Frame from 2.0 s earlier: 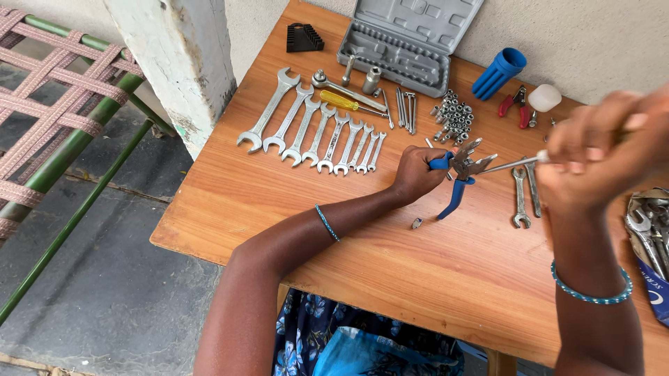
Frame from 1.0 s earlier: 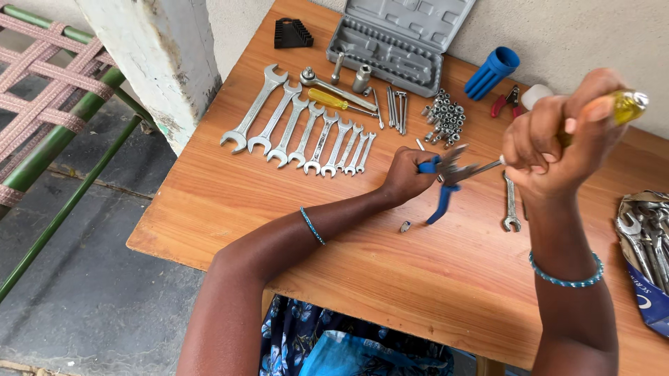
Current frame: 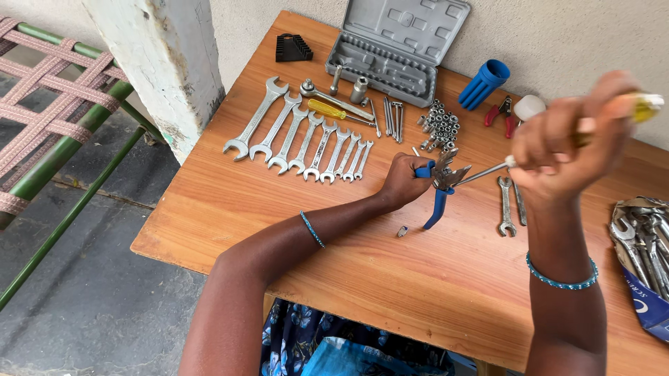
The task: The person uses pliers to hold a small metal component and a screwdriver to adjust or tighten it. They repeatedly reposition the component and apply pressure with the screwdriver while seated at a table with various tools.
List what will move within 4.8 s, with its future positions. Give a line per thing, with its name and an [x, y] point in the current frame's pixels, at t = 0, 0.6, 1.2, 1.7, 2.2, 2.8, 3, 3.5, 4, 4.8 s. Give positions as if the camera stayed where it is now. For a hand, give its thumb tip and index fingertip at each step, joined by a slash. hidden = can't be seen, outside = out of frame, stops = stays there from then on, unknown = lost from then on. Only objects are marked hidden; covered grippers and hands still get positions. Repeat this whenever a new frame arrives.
blue-handled pliers: [440, 178] [446, 178] [472, 187] [469, 187] [467, 184] [467, 183] [467, 182] [468, 181] [466, 181] [459, 187]
large yellow-handled screwdriver: [632, 110] [624, 141] [638, 168] [534, 189] [627, 165] [615, 159] [633, 157] [642, 155] [661, 155] [658, 147]
left hand: [435, 173]/[418, 182] [436, 176]/[432, 182] [462, 215]/[447, 201] [459, 212]/[455, 191] [459, 208]/[432, 201] [459, 207]/[434, 201] [459, 205]/[437, 201] [460, 206]/[428, 198] [459, 207]/[429, 200] [457, 211]/[426, 205]
right hand: [610, 106]/[567, 133] [613, 137]/[580, 150] outside/[631, 176] [641, 147]/[608, 187] [625, 145]/[582, 184] [608, 137]/[578, 170] [627, 130]/[592, 168] [610, 130]/[586, 164] [629, 122]/[596, 172] outside/[613, 163]

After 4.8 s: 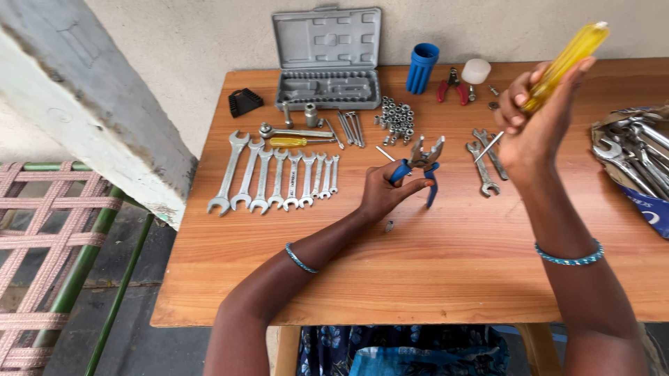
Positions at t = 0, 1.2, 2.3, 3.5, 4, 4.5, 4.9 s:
blue-handled pliers: [420, 163] [420, 179] [421, 179] [415, 182] stops
large yellow-handled screwdriver: [565, 65] [532, 110] [534, 111] hidden [539, 123] [533, 127] [503, 108]
left hand: [426, 185]/[397, 190] [429, 193]/[400, 197] [431, 195]/[409, 196] [428, 197]/[401, 201] [426, 198]/[394, 201] [426, 197]/[391, 199] [426, 197]/[418, 192]
right hand: [591, 75]/[536, 93] [545, 129]/[498, 115] [550, 131]/[498, 121] unknown

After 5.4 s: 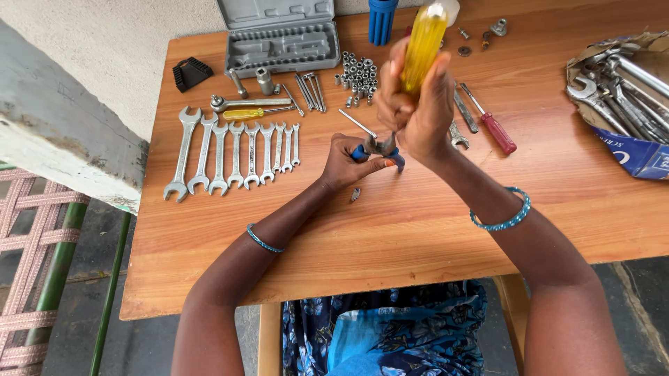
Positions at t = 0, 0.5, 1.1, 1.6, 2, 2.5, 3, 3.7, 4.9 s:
blue-handled pliers: [378, 149] [382, 153] [380, 153] [380, 146] [382, 111] [386, 120] [387, 120] [391, 118] [387, 121]
large yellow-handled screwdriver: [423, 47] [494, 93] [526, 88] [486, 84] [516, 31] outside outside outside outside
left hand: [390, 164]/[382, 157] [396, 166]/[375, 167] [394, 165]/[377, 165] [390, 159]/[384, 153] [390, 132]/[380, 146] [392, 138]/[378, 151] [391, 138]/[391, 136] [393, 136]/[387, 146] [391, 138]/[384, 149]
right hand: [452, 67]/[397, 76] [493, 107]/[451, 114] [504, 100]/[470, 111] [463, 87]/[449, 101] [491, 26]/[469, 48] [534, 16]/[483, 39] [517, 7]/[471, 33] [498, 11]/[457, 35] outside/[464, 23]

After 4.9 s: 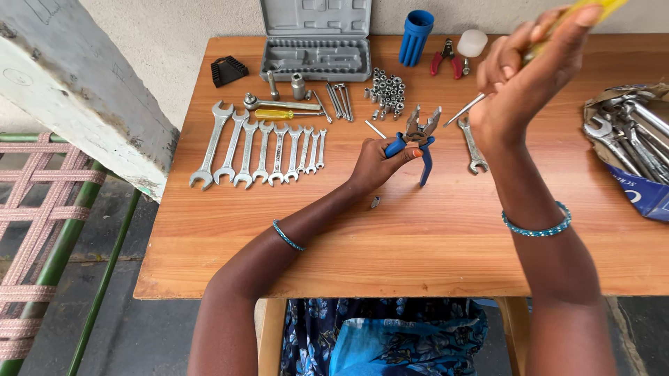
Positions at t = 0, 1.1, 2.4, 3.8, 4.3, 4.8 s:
blue-handled pliers: [416, 138] [415, 138] [414, 137] [413, 157] stops
large yellow-handled screwdriver: [570, 21] [519, 36] [538, 22] [552, 109] [543, 104] [597, 77]
left hand: [419, 154]/[409, 164] [417, 155]/[413, 158] [417, 153]/[409, 160] [416, 170]/[406, 166] stops
right hand: [558, 37]/[508, 55] [542, 42]/[499, 64] [553, 28]/[504, 53] [559, 118]/[527, 116] [529, 105]/[525, 115] [573, 64]/[537, 111]

